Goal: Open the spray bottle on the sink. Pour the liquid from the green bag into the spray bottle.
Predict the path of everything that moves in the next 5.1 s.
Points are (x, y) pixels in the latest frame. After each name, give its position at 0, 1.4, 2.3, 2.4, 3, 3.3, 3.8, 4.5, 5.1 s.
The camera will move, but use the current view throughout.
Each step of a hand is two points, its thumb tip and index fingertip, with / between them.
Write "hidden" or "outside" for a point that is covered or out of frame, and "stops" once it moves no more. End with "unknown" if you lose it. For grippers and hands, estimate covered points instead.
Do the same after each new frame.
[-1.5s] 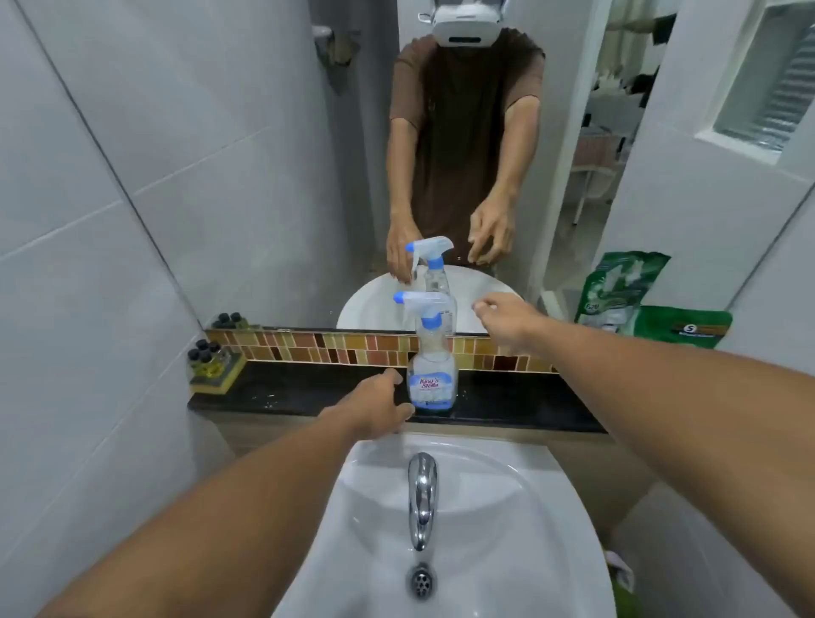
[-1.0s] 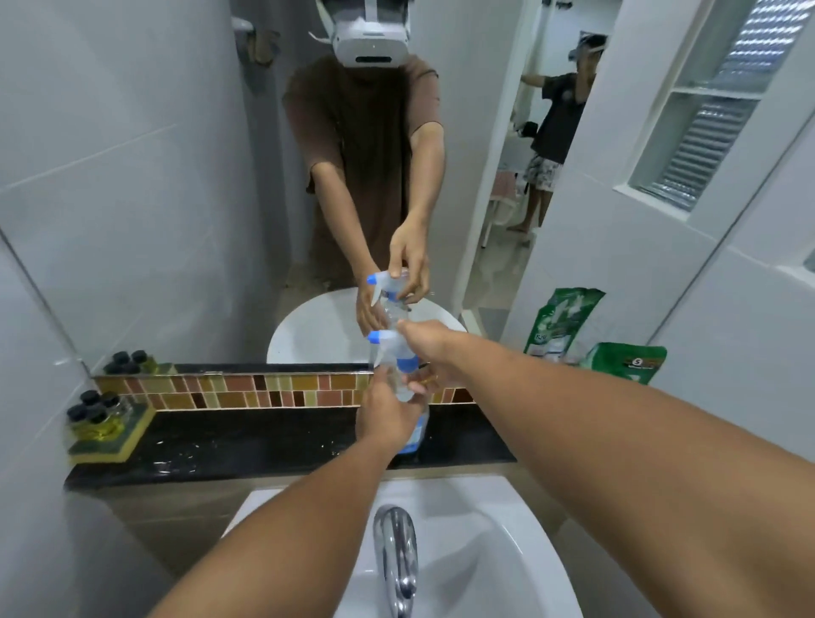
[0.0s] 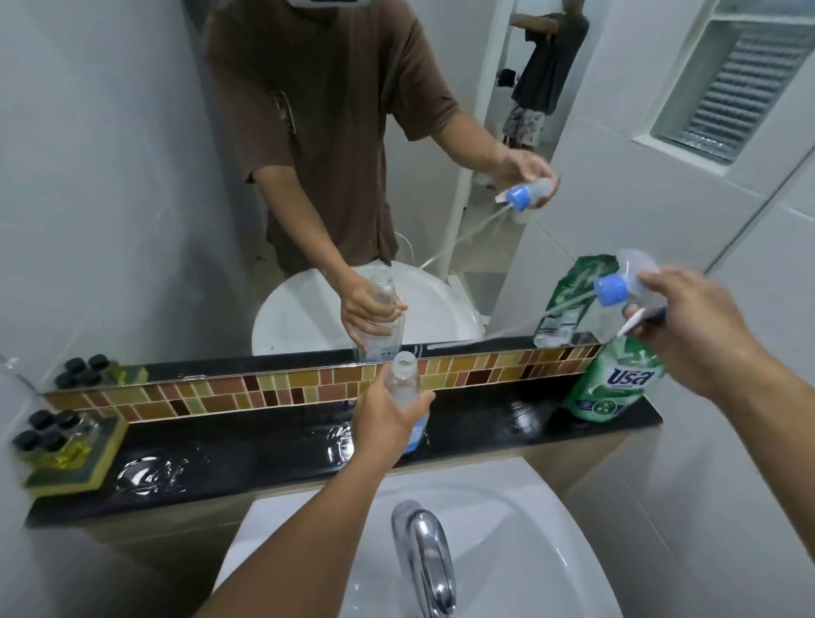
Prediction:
white and blue spray nozzle: (630, 283) (472, 424) stops
green detergent refill pouch: (616, 380) (616, 380) (626, 370) (608, 369) (513, 367) (495, 360) (490, 349) (502, 341) (507, 346)
left hand: (436, 387)/(407, 375) (429, 492)/(402, 506) (642, 392)/(594, 349) (614, 389)/(586, 351) (521, 376)/(481, 378) (492, 371)/(483, 370) (491, 362)/(498, 361) (499, 350)/(503, 348) (501, 356)/(502, 352)
right hand: (642, 278)/(636, 279) (620, 464)/(623, 449) (642, 372)/(626, 372) (629, 362)/(615, 367) (538, 336)/(523, 330) (513, 318)/(500, 319) (490, 300)/(485, 297) (492, 282)/(478, 268) (509, 294)/(498, 294)

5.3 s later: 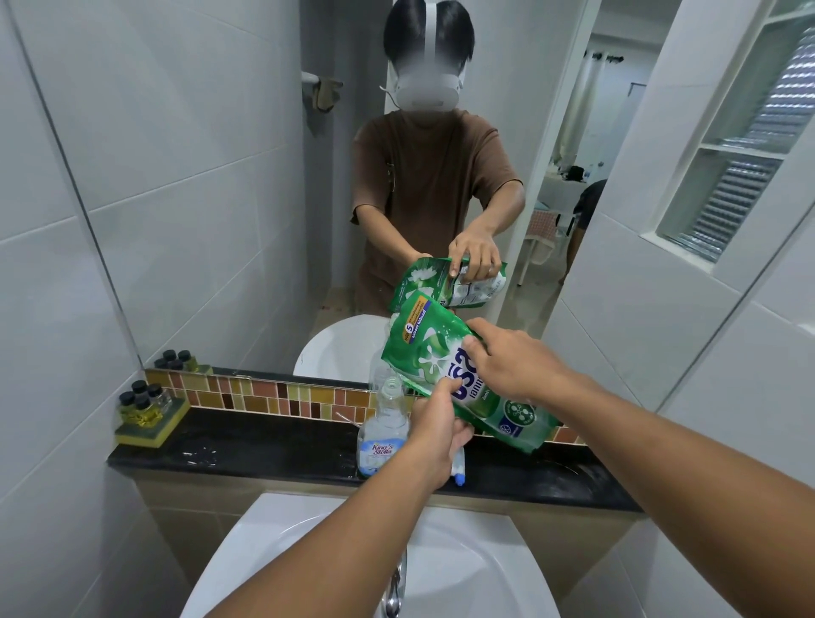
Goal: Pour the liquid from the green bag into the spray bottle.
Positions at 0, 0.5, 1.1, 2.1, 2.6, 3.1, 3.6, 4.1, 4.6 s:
green detergent refill pouch: (465, 373) (460, 366) (457, 357) (455, 350) (455, 355) (452, 360) (478, 402) (633, 436) (673, 425)
left hand: (462, 385)/(470, 383) (460, 381)/(465, 379) (456, 369)/(465, 370) (455, 362)/(463, 364) (457, 367)/(465, 367) (452, 374)/(462, 375) (459, 410)/(438, 403) (589, 458)/(565, 428) (606, 446)/(575, 418)
right hand: (463, 333)/(463, 332) (459, 323)/(455, 317) (454, 313)/(451, 307) (455, 303)/(455, 298) (455, 311)/(452, 302) (453, 319)/(450, 310) (500, 396)/(494, 385) (608, 452)/(604, 442) (640, 442)/(643, 432)

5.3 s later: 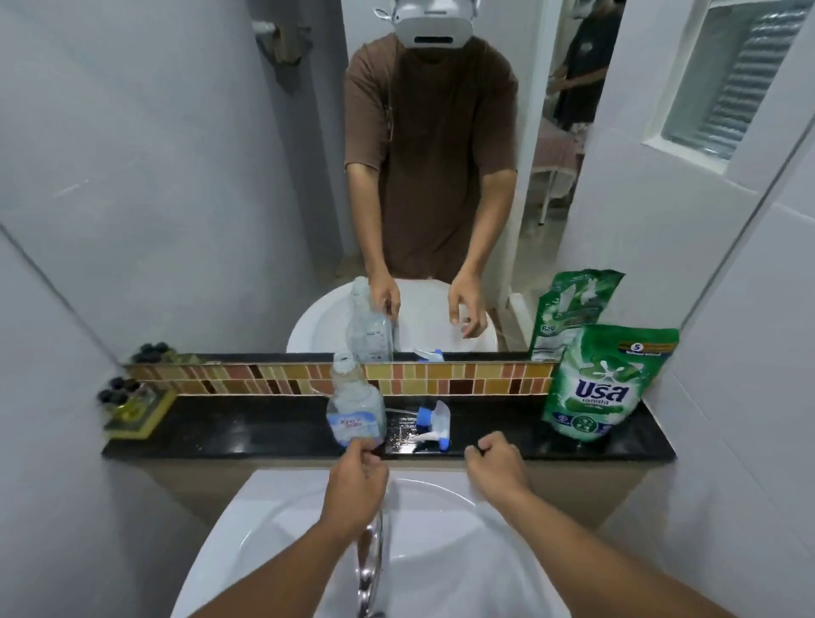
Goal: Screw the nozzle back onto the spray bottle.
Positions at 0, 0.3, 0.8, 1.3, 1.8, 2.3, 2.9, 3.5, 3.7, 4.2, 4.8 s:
white and blue spray nozzle: (436, 422) (436, 416) (435, 431) (498, 389) (524, 356) (351, 287) (338, 349) (348, 357) (341, 353) (358, 347) (339, 350)
left hand: (377, 463)/(380, 451) (340, 438)/(323, 423) (380, 386)/(368, 370) (380, 400)/(371, 387) stops
right hand: (471, 447)/(478, 449) (435, 419)/(440, 405) (418, 430)/(432, 418) (469, 390)/(473, 377) (492, 368)/(500, 341) (350, 307)/(331, 291) (337, 370)/(334, 355) (353, 364)/(326, 354) (343, 370)/(344, 352) (339, 319)/(303, 297) (331, 373)/(355, 353)

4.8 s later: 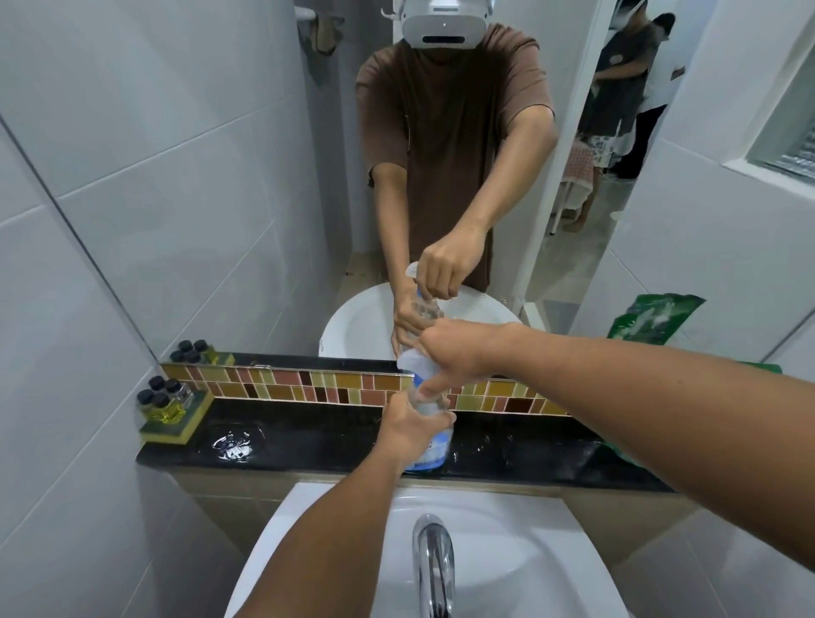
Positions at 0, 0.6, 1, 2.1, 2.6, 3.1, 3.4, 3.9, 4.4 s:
clear plastic spray bottle body: (429, 433) (428, 435) (428, 434) (429, 433) (429, 435) (421, 433) (378, 420) (240, 416) (221, 411)
white and blue spray nozzle: (419, 366) (432, 373) (413, 353) (423, 368) (424, 367) (422, 364) (392, 347) (234, 350) (208, 339)
left hand: (451, 418)/(443, 405) (454, 418)/(443, 407) (456, 418)/(442, 401) (456, 415)/(443, 406) (460, 426)/(438, 404) (415, 464)/(410, 428) (362, 446)/(364, 408) (230, 440)/(229, 402) (209, 429)/(191, 389)
right hand: (416, 391)/(442, 371) (457, 381)/(401, 366) (407, 377)/(428, 366) (407, 370)/(460, 355) (453, 311)/(462, 337) (425, 455)/(431, 418) (373, 439)/(388, 410) (239, 432)/(255, 403) (232, 432)/(249, 399)

